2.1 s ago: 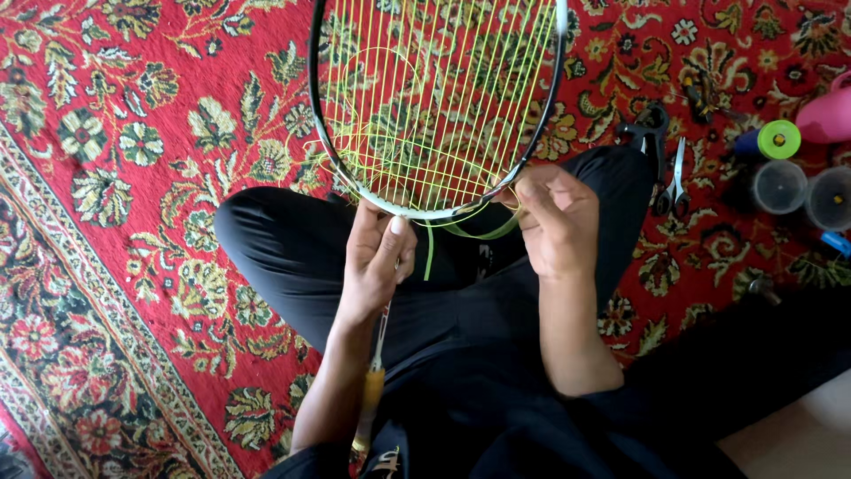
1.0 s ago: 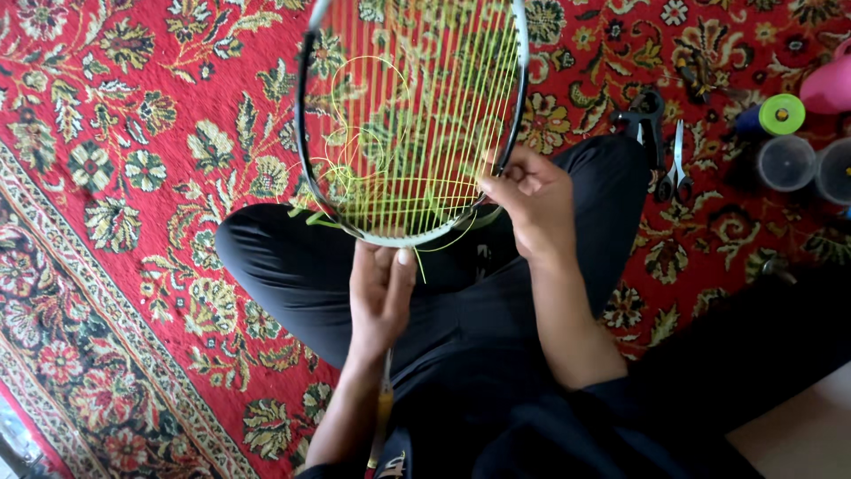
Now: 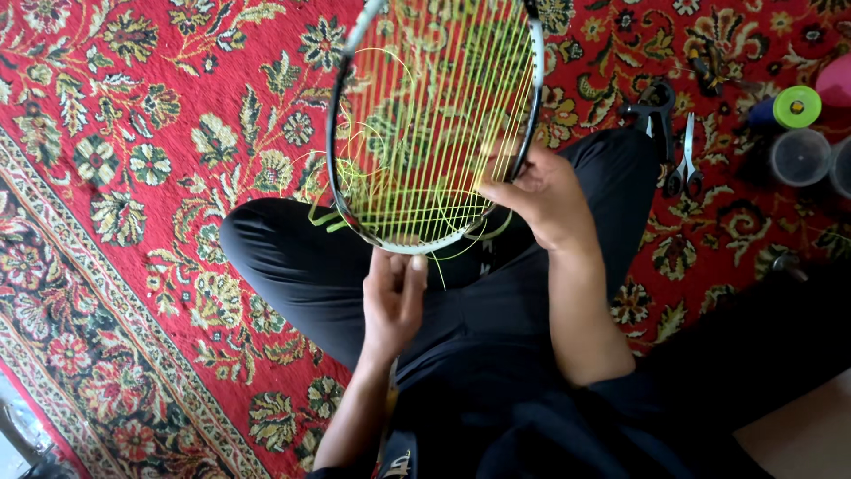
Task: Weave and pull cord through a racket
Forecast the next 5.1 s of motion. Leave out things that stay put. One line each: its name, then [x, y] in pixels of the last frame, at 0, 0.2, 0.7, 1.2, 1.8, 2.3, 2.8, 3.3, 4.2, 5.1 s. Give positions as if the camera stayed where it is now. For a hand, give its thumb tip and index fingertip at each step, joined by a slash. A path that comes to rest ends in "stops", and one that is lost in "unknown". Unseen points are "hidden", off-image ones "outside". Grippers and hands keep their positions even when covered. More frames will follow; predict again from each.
badminton racket: [431, 138] [442, 148] [425, 146] [440, 184] [458, 187] [454, 187] [453, 187] [457, 187] [465, 190] [483, 197]
left hand: [420, 259]/[417, 240] [428, 262]/[425, 260] [414, 241]/[420, 252] [428, 274]/[426, 285] [429, 275]/[426, 290] [429, 274]/[427, 286] [436, 277]/[436, 286] [434, 276]/[433, 287] [443, 279]/[442, 287] [448, 278]/[444, 294]
right hand: [477, 195]/[489, 150] [474, 190]/[487, 147] [473, 206]/[471, 159] [503, 112]/[517, 70] [537, 133]/[529, 74] [513, 119]/[510, 64] [499, 112]/[507, 55] [513, 116]/[516, 66] [501, 108]/[505, 63] [515, 123]/[513, 78]

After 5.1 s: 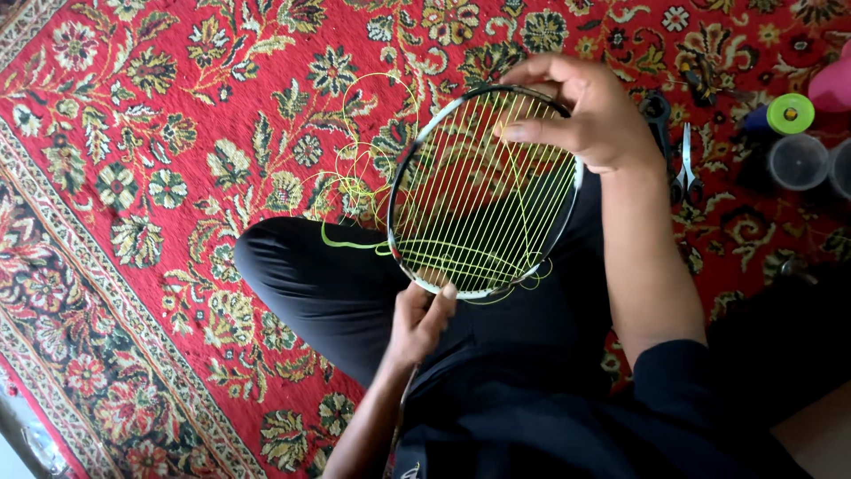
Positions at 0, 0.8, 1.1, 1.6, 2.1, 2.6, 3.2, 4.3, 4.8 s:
badminton racket: [481, 206] [487, 218] [487, 216] [488, 222] [490, 224] [497, 228] [493, 206] [491, 188] [491, 189]
neon yellow cord: [394, 216] [371, 184] [367, 184] [365, 186] [362, 186] [367, 184] [373, 185] [362, 197] [362, 196]
left hand: [451, 287]/[448, 302] [479, 135]/[478, 131] [470, 143]/[471, 122] [470, 137]/[472, 133] [471, 146]/[470, 141] [462, 160]/[471, 144] [428, 244]/[415, 206] [427, 243]/[413, 224] [428, 246]/[421, 222]
right hand: [507, 136]/[504, 94] [499, 140]/[489, 97] [489, 134]/[489, 100] [487, 144]/[471, 107] [485, 150]/[463, 106] [482, 156]/[457, 114] [473, 105]/[475, 106] [438, 228]/[444, 233] [437, 232]/[434, 232]

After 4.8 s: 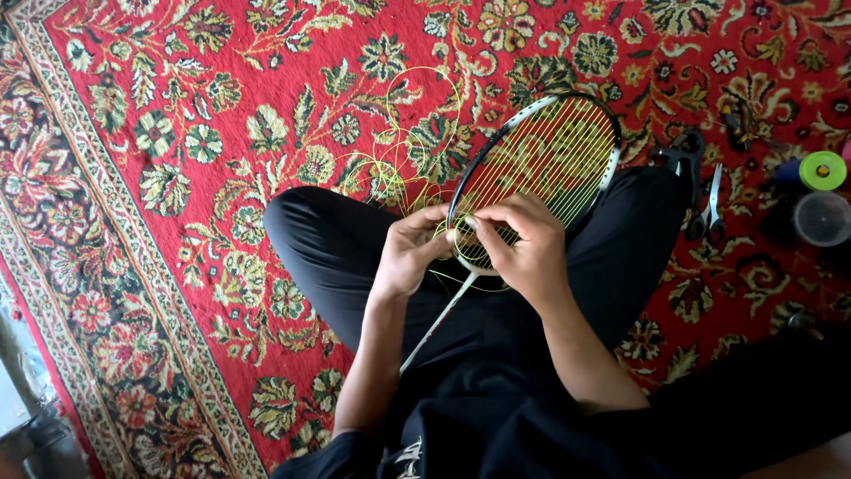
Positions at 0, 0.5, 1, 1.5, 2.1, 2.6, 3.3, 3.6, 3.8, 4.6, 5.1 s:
badminton racket: [529, 189] [526, 188] [525, 188] [530, 196] [541, 198] [477, 171] [401, 148] [412, 143] [439, 141] [391, 109] [421, 113]
neon yellow cord: [407, 173] [401, 177] [399, 178] [399, 177] [401, 175] [419, 198] [421, 201] [420, 205] [447, 212] [444, 178] [461, 192]
left hand: [458, 234]/[455, 210] [457, 238]/[454, 213] [458, 239]/[455, 216] [465, 244]/[464, 219] [489, 247]/[485, 219] [451, 132]/[456, 143] [319, 129]/[339, 144] [323, 122]/[349, 144] [351, 117]/[373, 143] [395, 200]/[398, 214] [414, 210]/[417, 221]
right hand: [476, 219]/[474, 217] [466, 219]/[467, 215] [459, 217]/[463, 213] [474, 221]/[477, 218] [480, 227]/[471, 217] [471, 249]/[468, 251] [622, 156]/[639, 194] [564, 194]/[580, 147] [498, 219]/[501, 216] [638, 160]/[632, 157] [523, 192]/[519, 191]

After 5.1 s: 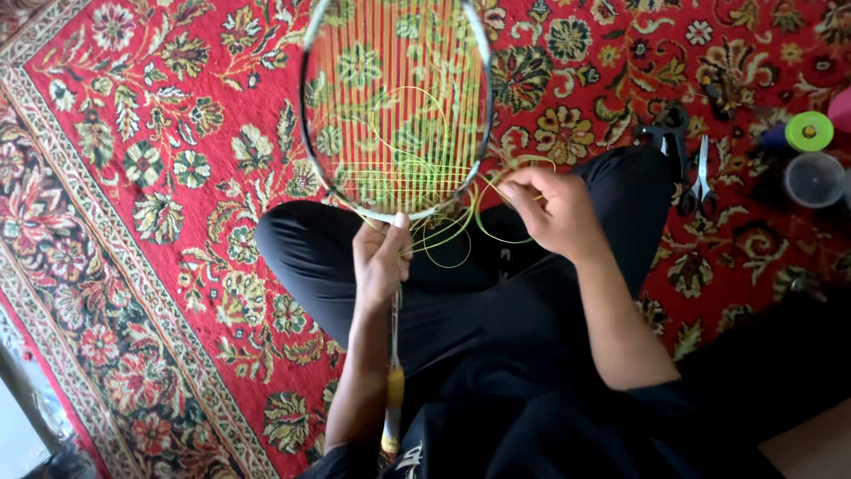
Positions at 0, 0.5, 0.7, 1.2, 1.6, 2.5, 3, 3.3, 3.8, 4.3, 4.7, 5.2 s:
badminton racket: [396, 120] [407, 130] [391, 130] [405, 135] [420, 126] [418, 117] [348, 128] [396, 123] [332, 134] [408, 128] [337, 127] [401, 127]
neon yellow cord: [444, 194] [445, 205] [443, 205] [453, 206] [454, 191] [463, 193] [442, 204] [449, 199] [441, 195] [439, 198] [437, 188] [446, 198]
left hand: [400, 216]/[404, 227] [410, 223]/[416, 234] [401, 220]/[408, 229] [402, 226]/[407, 232] [418, 220]/[422, 234] [419, 213]/[423, 227] [369, 224]/[377, 224] [402, 221]/[408, 228] [359, 227]/[368, 231] [412, 224]/[417, 237] [363, 224]/[370, 234] [410, 226]/[412, 236]
right hand: [505, 187]/[501, 187] [534, 205]/[542, 149] [573, 199]/[586, 136] [543, 174]/[549, 198] [521, 182]/[528, 153] [500, 180]/[508, 164] [624, 122]/[618, 116] [526, 180]/[528, 136] [618, 124]/[613, 120] [494, 187]/[494, 191] [611, 116]/[608, 114] [498, 181]/[492, 187]

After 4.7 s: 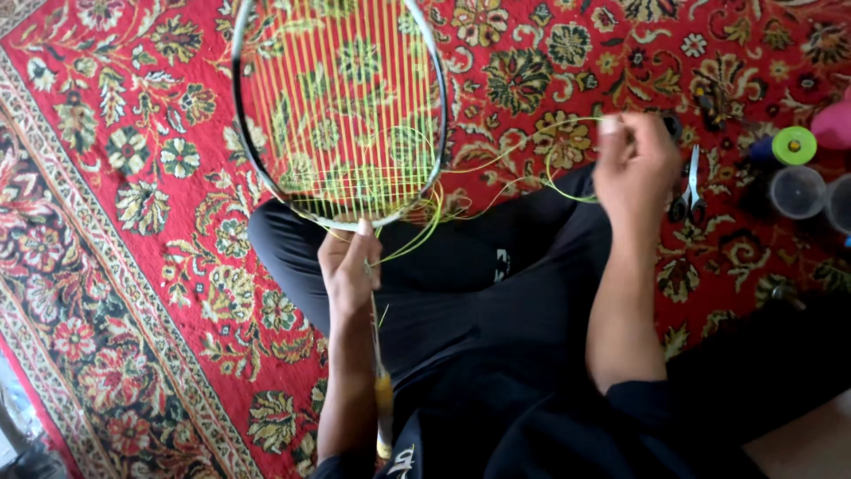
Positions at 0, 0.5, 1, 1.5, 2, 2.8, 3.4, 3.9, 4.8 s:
badminton racket: [342, 120] [407, 123] [390, 117] [409, 118] [372, 119] [318, 124] [386, 143] [410, 137] [414, 143]
neon yellow cord: [439, 186] [451, 196] [471, 191] [465, 212] [472, 188] [463, 200] [452, 213] [466, 224] [481, 218]
left hand: [364, 220]/[371, 230] [412, 224]/[414, 234] [397, 216]/[402, 230] [413, 222]/[418, 230] [386, 218]/[393, 228] [351, 222]/[361, 228] [397, 224]/[401, 232] [413, 222]/[421, 220] [418, 221]/[422, 222]
right hand: [616, 121]/[613, 120] [503, 182]/[498, 187] [549, 171]/[558, 127] [508, 178]/[505, 189] [544, 273]/[555, 119] [601, 117]/[584, 108] [536, 164]/[526, 166] [510, 188]/[503, 182] [537, 211]/[516, 164]

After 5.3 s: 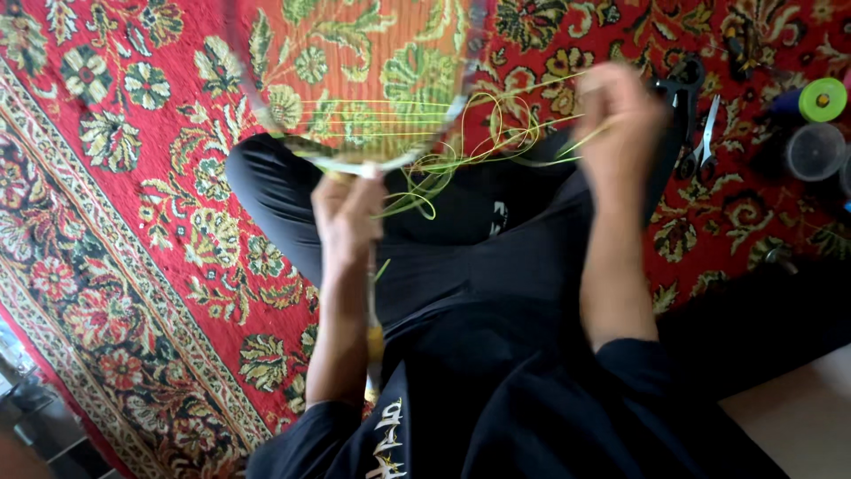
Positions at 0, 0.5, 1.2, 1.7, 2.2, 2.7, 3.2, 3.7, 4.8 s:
badminton racket: [356, 72] [390, 72] [344, 73] [396, 49] [391, 36] [392, 50] [369, 44] [353, 46] [350, 44]
neon yellow cord: [463, 149] [467, 180] [464, 156] [458, 175] [487, 151] [467, 159] [493, 122] [491, 127] [498, 106]
left hand: [372, 165]/[376, 174] [395, 164]/[393, 175] [368, 165]/[371, 174] [402, 168]/[404, 167] [397, 166]/[404, 176] [398, 170]/[401, 179] [379, 165]/[381, 179] [369, 165]/[371, 179] [372, 160]/[379, 184]
right hand: [596, 89]/[580, 78] [535, 153]/[523, 95] [603, 100]/[616, 26] [528, 120]/[516, 115] [542, 113]/[551, 69] [524, 121]/[519, 115] [555, 106]/[562, 65] [583, 80]/[582, 67] [601, 67]/[622, 42]

